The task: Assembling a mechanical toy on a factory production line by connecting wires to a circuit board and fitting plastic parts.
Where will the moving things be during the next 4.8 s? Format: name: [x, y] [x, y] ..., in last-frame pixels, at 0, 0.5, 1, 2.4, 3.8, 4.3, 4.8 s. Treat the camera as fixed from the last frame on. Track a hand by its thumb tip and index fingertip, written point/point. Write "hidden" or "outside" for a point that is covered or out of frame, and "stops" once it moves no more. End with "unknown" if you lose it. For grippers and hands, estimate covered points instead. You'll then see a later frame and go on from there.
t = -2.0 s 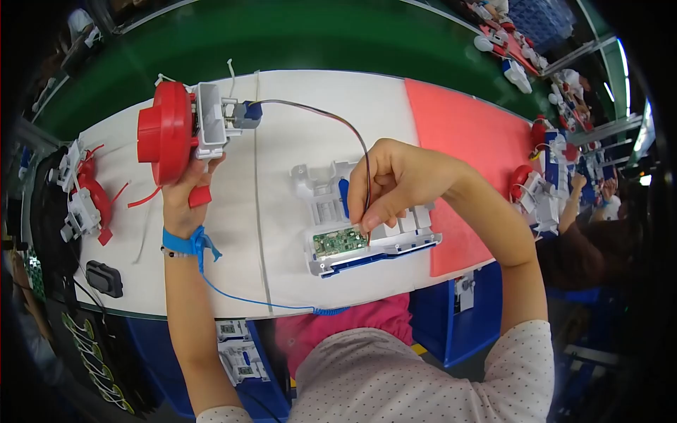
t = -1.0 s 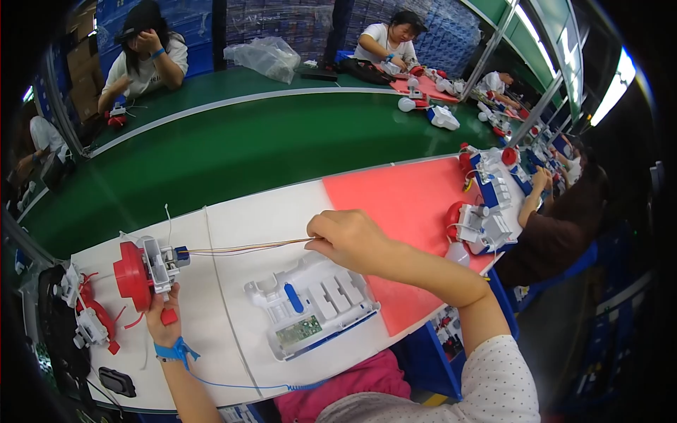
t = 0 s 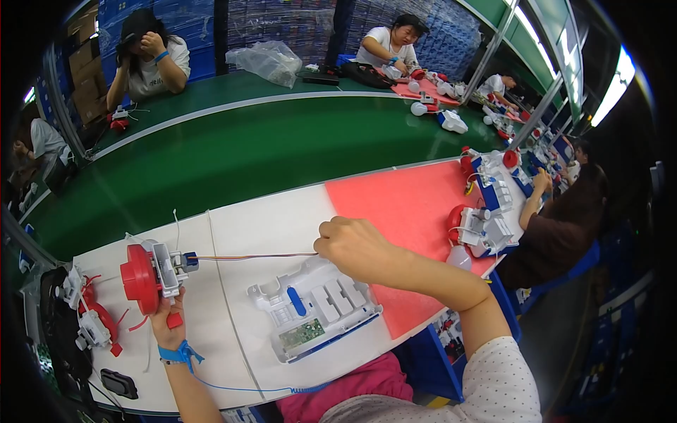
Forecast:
red and white toy mechanism with wires: [152, 275] [156, 272] [179, 272] [183, 272] [182, 273] [181, 276] [193, 290]
left hand: [162, 300]/[150, 276] [163, 297]/[155, 275] [184, 291]/[177, 273] [185, 292]/[179, 274] [185, 294]/[178, 276] [185, 297]/[176, 277] [193, 317]/[188, 280]
right hand: [333, 250]/[331, 248] [318, 240]/[314, 236] [285, 266]/[287, 261] [407, 149]/[399, 152] [407, 150]/[396, 144] [327, 199]/[323, 193] [286, 292]/[284, 286]

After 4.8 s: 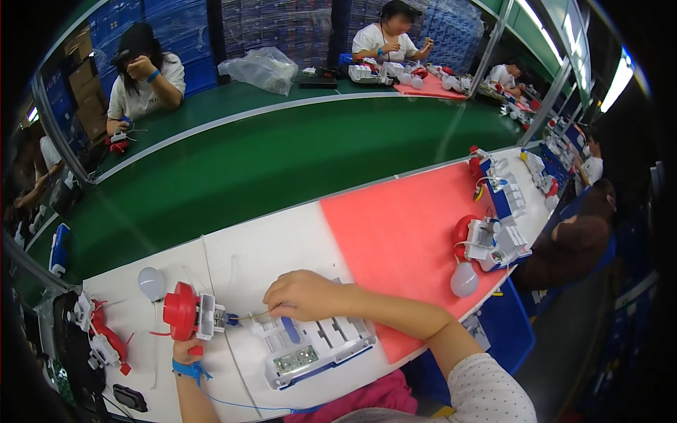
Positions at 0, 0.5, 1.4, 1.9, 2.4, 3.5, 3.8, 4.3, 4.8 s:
red and white toy mechanism with wires: [193, 313] [167, 299] [182, 291] [193, 292] [192, 303] [197, 302] [197, 306] [197, 300] [200, 299]
left hand: [193, 339]/[188, 303] [171, 324]/[166, 297] [182, 316]/[183, 296] [196, 318]/[194, 294] [199, 320]/[201, 308] [200, 313]/[208, 308] [203, 319]/[206, 305] [207, 320]/[202, 307] [206, 320]/[200, 293]
right hand: [278, 319]/[276, 312] [298, 285]/[300, 282] [301, 373]/[300, 364] [285, 363]/[280, 360] [289, 361]/[283, 359] [287, 358]/[280, 354] [284, 359]/[279, 345] stops

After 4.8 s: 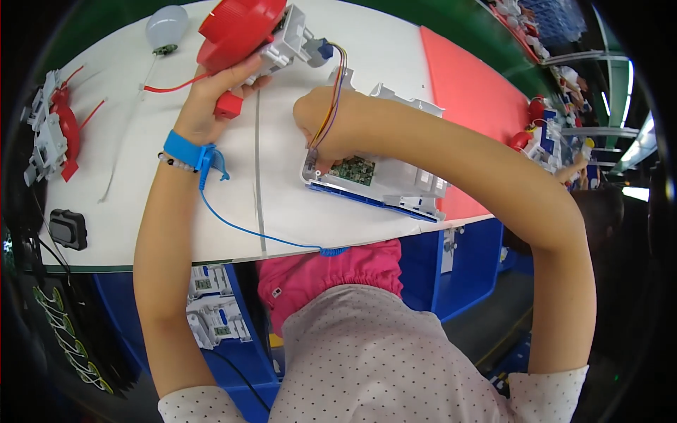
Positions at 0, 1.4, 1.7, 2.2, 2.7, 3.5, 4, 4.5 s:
red and white toy mechanism with wires: [259, 37] [232, 54] [226, 51] [218, 56] [213, 54] [215, 55] [222, 54] [225, 60]
white and blue toy housing with circuit board: [376, 161] [374, 136] stops
left hand: [256, 64]/[255, 36] [227, 83]/[228, 55] [219, 80]/[224, 53] [212, 84]/[214, 58] [208, 83]/[209, 56] [208, 82]/[211, 59] [215, 84]/[220, 59] [216, 89]/[220, 58]
right hand: [323, 169]/[330, 153] [311, 176]/[311, 169] [311, 176]/[313, 170] [504, 4]/outside [522, 8]/[560, 14] [439, 43]/[441, 34] [502, 33]/[491, 23] [522, 357]/[482, 364]

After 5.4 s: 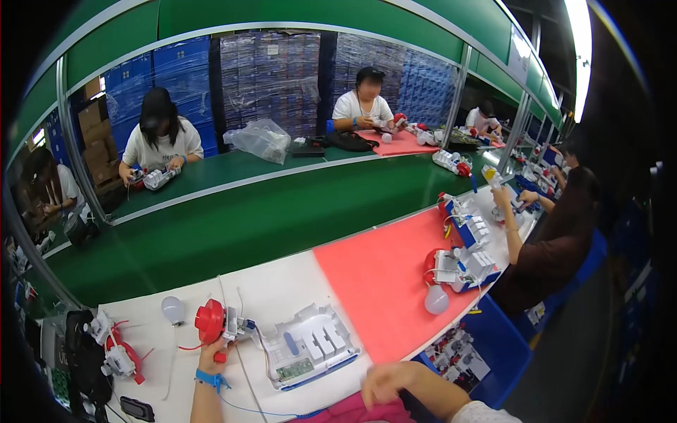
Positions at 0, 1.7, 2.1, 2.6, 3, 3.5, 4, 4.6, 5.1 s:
red and white toy mechanism with wires: [220, 321] [227, 319] [227, 318] [212, 308] [236, 299] [251, 312] [241, 317] [254, 333] [245, 307]
left hand: [222, 340]/[218, 323] [227, 336]/[225, 318] [228, 335]/[224, 315] [222, 326]/[210, 308] [251, 304]/[213, 291] [264, 318]/[215, 307] [246, 340]/[233, 304] [238, 344]/[250, 316] [254, 334]/[242, 311]
right hand: [378, 395]/[373, 406] [535, 265]/[544, 246] [344, 269]/[350, 227] [286, 327]/[274, 301] [275, 309]/[274, 300] [271, 338]/[261, 288] [290, 301]/[278, 283] [271, 320]/[259, 301] [278, 331]/[275, 321]

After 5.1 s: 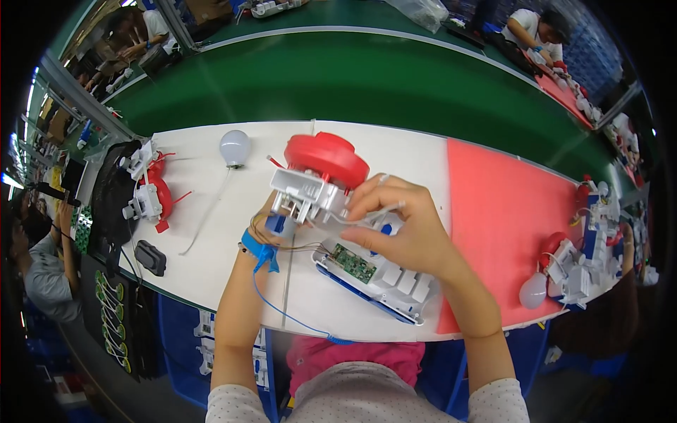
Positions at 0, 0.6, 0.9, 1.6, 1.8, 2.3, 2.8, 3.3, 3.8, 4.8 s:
red and white toy mechanism with wires: [319, 177] [329, 190] [304, 181] [312, 191] [312, 189] [271, 169] [276, 173] [297, 172] [291, 167] [296, 179]
left hand: [317, 213]/[313, 177] [319, 206]/[326, 168] [293, 206]/[323, 177] [278, 220]/[304, 172] [297, 221]/[303, 172] [248, 195]/[265, 151] [255, 199]/[269, 157] [281, 200]/[281, 158] [282, 195]/[277, 151] [281, 206]/[284, 162]
right hand: [352, 234]/[355, 220] [360, 231]/[362, 224] [343, 224]/[347, 218] [332, 234]/[336, 227] [331, 237]/[334, 230] [367, 256]/[371, 215] [349, 260]/[343, 228] [353, 221]/[349, 219] [342, 268]/[355, 263] [348, 286]/[358, 277]

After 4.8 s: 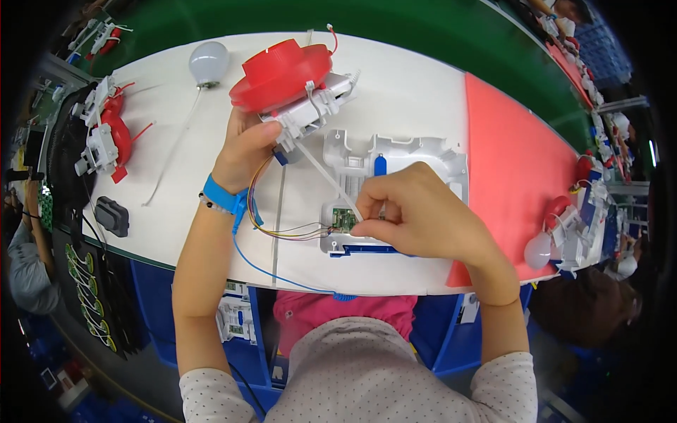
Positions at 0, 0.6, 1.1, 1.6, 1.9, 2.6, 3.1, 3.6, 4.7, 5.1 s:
red and white toy mechanism with wires: [293, 92] [314, 115] [326, 123] [329, 125] [328, 124] [329, 123] [328, 142] [312, 159] [323, 170] [319, 147]
left hand: [274, 126]/[275, 74] [305, 154]/[308, 93] [321, 169]/[315, 93] [324, 169]/[318, 95] [324, 169]/[319, 96] [322, 173]/[316, 98] [307, 181]/[318, 98] [251, 183]/[317, 110] [273, 200]/[325, 116] [293, 167]/[300, 85]
right hand: [363, 233]/[377, 221] [361, 242]/[361, 236] [374, 243]/[373, 240] [380, 244]/[376, 241] [378, 245]/[377, 243] [371, 244]/[371, 240] [382, 240]/[385, 212] [389, 187]/[391, 167] [366, 222]/[376, 224] [357, 213]/[370, 215]

